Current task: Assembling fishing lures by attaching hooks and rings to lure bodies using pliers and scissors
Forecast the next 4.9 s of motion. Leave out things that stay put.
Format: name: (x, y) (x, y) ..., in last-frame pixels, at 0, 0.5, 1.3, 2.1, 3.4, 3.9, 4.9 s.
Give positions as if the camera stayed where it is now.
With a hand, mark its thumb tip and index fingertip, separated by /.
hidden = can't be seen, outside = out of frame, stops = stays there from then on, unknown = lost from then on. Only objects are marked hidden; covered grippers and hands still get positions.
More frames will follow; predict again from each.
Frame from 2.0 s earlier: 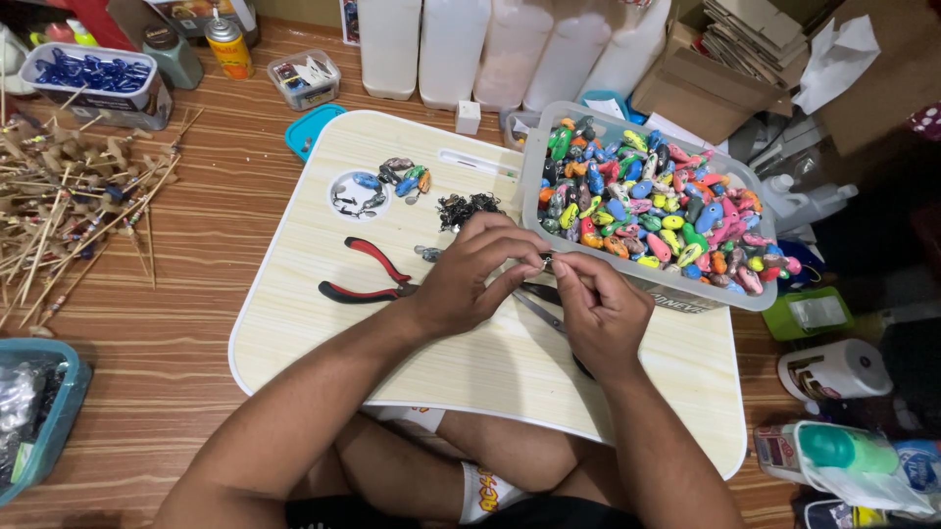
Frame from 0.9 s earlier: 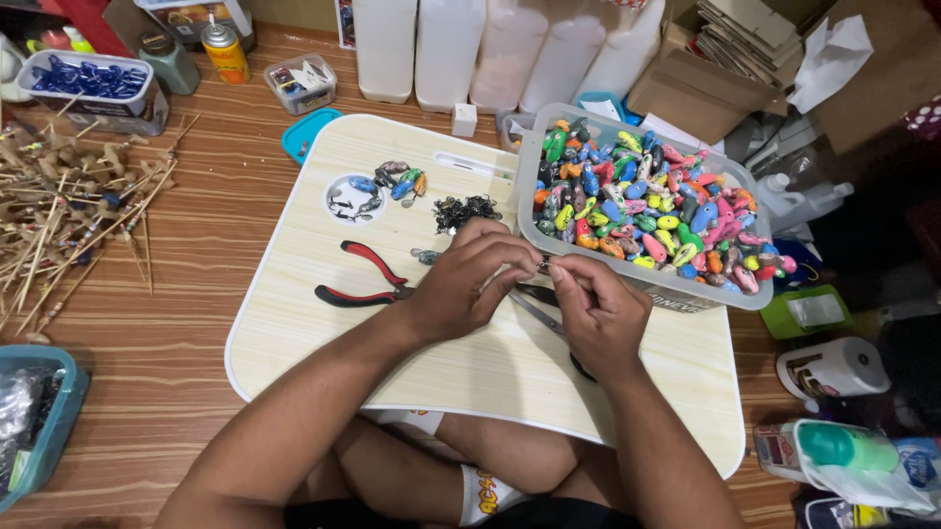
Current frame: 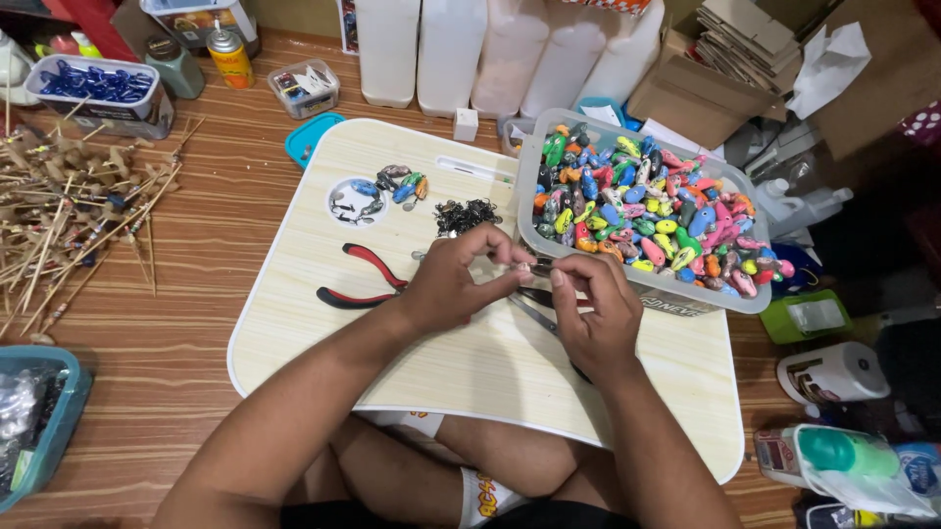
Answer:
white patterned lure body: (523, 267) (479, 210) (518, 259) (523, 269) (529, 269) (534, 273) (532, 276)
thin threading wire: hidden (503, 273) (524, 281) (514, 326) stops
left hand: (523, 277)/(510, 268) (470, 201)/(445, 199) (517, 264)/(491, 247) (513, 263)/(496, 246) (523, 282)/(532, 255) (523, 277)/(534, 259) (528, 288)/(540, 260)
right hand: (557, 268)/(556, 264) (519, 292)/(518, 286) (532, 281)/(533, 275) (528, 289)/(535, 277) (548, 281)/(551, 262) (548, 285)/(554, 264) (542, 291)/(554, 271)

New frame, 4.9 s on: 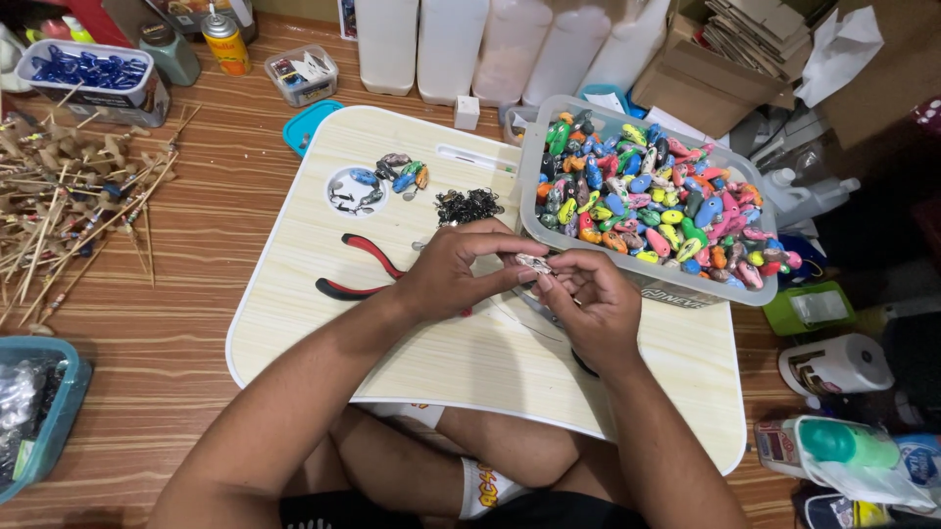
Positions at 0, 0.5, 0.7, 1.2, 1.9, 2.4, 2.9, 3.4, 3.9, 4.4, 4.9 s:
left hand: (529, 277)/(542, 247) (518, 265)/(533, 230) (520, 271)/(532, 236) (527, 280)/(533, 248) (525, 282)/(530, 258) (523, 279)/(525, 256) stops
right hand: (544, 279)/(556, 260) (539, 285)/(561, 271) (539, 286)/(560, 265) (545, 286)/(557, 262) (534, 284)/(539, 264) (533, 283)/(542, 265) (537, 282)/(549, 265) (537, 286)/(556, 268) (533, 286)/(551, 260) (527, 289)/(542, 258) (535, 291)/(553, 266)

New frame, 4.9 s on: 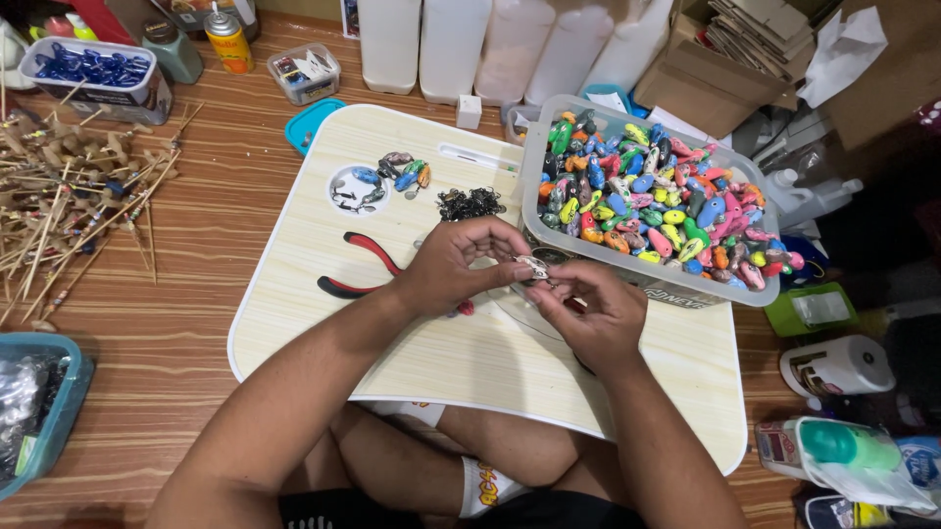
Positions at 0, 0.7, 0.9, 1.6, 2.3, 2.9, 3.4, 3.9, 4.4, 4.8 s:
white patterned lure body: (532, 267) (431, 179) (431, 208) (463, 216) (427, 208) (418, 237) stops
left hand: (523, 275)/(526, 253) (422, 182)/(435, 153) (419, 205)/(443, 192) (422, 201)/(466, 195) (439, 208)/(440, 198) (420, 198)/(436, 190) (421, 188)/(428, 182) (415, 180)/(419, 173) (448, 205)/(454, 197) (475, 235)/(483, 211)
right hand: (537, 291)/(555, 266) (532, 288)/(555, 254) (532, 287)/(556, 251) (530, 287)/(549, 253) (521, 290)/(530, 262) (504, 301)/(501, 276) (489, 299)/(494, 295) (486, 296)/(496, 288) (486, 301)/(499, 291) (491, 299)/(503, 300)

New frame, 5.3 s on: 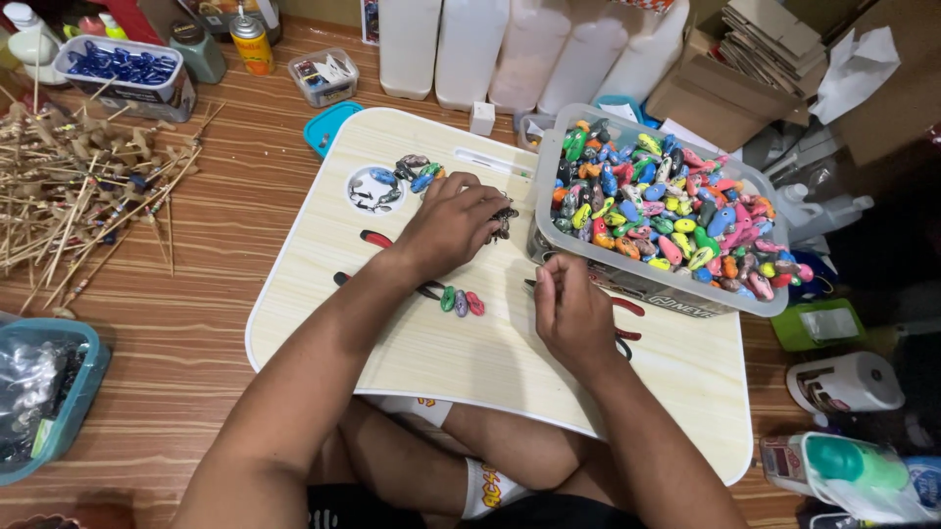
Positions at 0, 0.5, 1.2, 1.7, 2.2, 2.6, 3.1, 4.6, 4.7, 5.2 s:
metal double hook with spinner: hidden (512, 216) (529, 238) (542, 255) (536, 247) (533, 249) (530, 253) (547, 262) stops
thin threading wire: (538, 266) (541, 256) hidden hidden (551, 246) hidden hidden hidden hidden hidden
left hand: (497, 224)/(503, 205) (507, 225)/(515, 213) (530, 266)/(547, 254) (529, 248)/(546, 236) (524, 241)/(524, 223) (519, 237)/(529, 215) (522, 240)/(536, 227) (535, 278)/(540, 252) (535, 274)/(541, 251) (527, 261)/(530, 270)
right hand: (544, 273)/(546, 270) (547, 265)/(541, 254) (544, 266)/(548, 252) (542, 273)/(544, 258) (573, 264)/(560, 246) (587, 283)/(571, 282) (575, 297)/(560, 290) (557, 267)/(559, 255) stops

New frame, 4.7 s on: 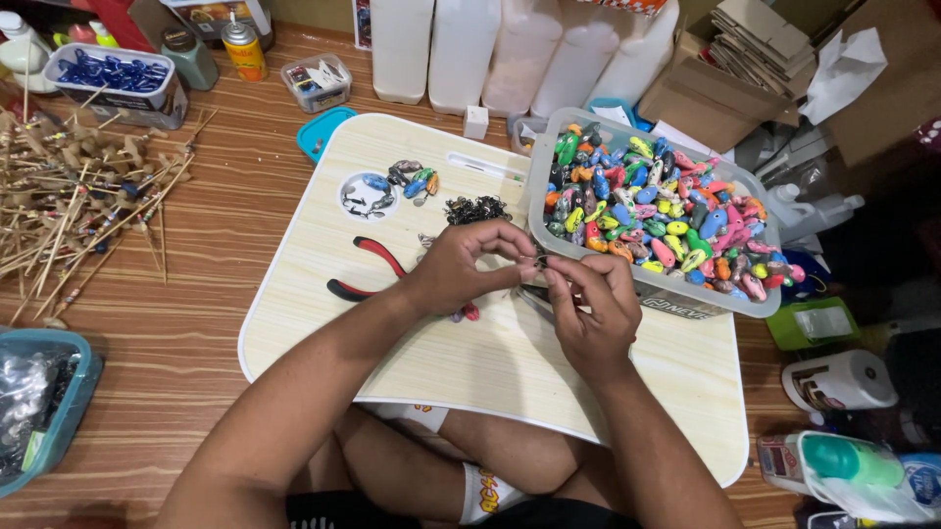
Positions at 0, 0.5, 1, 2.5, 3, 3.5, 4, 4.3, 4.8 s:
pink-red lure body: (470, 312) (470, 312) (470, 312) (472, 315) (497, 235) (501, 233) (507, 239) (507, 236) (514, 260)
metal double hook with spinner: (540, 263) (535, 269) (533, 276) (564, 270) (537, 264) (503, 295) stops
black-handled scissors: hidden hidden hidden (567, 336) (567, 336) (567, 336) (573, 333) (575, 329) (558, 299)
left hand: (529, 276)/(534, 253) (520, 263)/(523, 271) (525, 275)/(529, 273) (472, 322)/(477, 309) (497, 241)/(512, 227) (494, 237)/(512, 215) (498, 242)/(518, 222) (495, 236)/(514, 215) (511, 268)/(529, 250)
right hand: (550, 268)/(552, 257) (551, 268)/(553, 260) (539, 285)/(542, 274) (593, 260)/(600, 262) (549, 267)/(553, 265) (537, 302)/(538, 294) (569, 337)/(572, 331) (561, 343)/(580, 332) (549, 293)/(550, 283)

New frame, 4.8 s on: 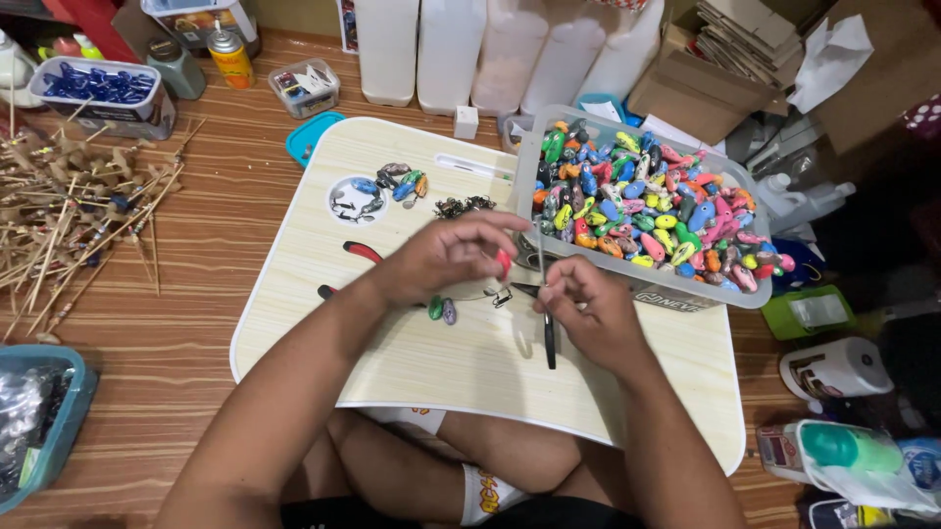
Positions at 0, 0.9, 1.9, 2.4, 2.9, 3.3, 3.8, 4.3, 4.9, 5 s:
pink-red lure body: (503, 262) (463, 199) (453, 190) (454, 196) (457, 196) (455, 200) (454, 199) (450, 191) (451, 201) (448, 201)
black-handled scissors: (545, 298) (514, 261) (489, 281) (487, 281) (486, 281) (494, 281) stops
left hand: (500, 269)/(519, 251) (451, 202)/(471, 177) (437, 192)/(460, 167) (441, 196)/(462, 170) (446, 197)/(465, 173) (446, 195)/(463, 171) (445, 193)/(462, 169) (434, 188)/(452, 155) (439, 200)/(455, 177) (438, 200)/(453, 178)
right hand: (541, 293)/(542, 283) (529, 297)/(525, 297) (519, 320)/(520, 327) (511, 316)/(523, 325) (503, 315)/(519, 325) (507, 316)/(524, 324) (513, 313)/(529, 325) (530, 319)/(526, 328) stops

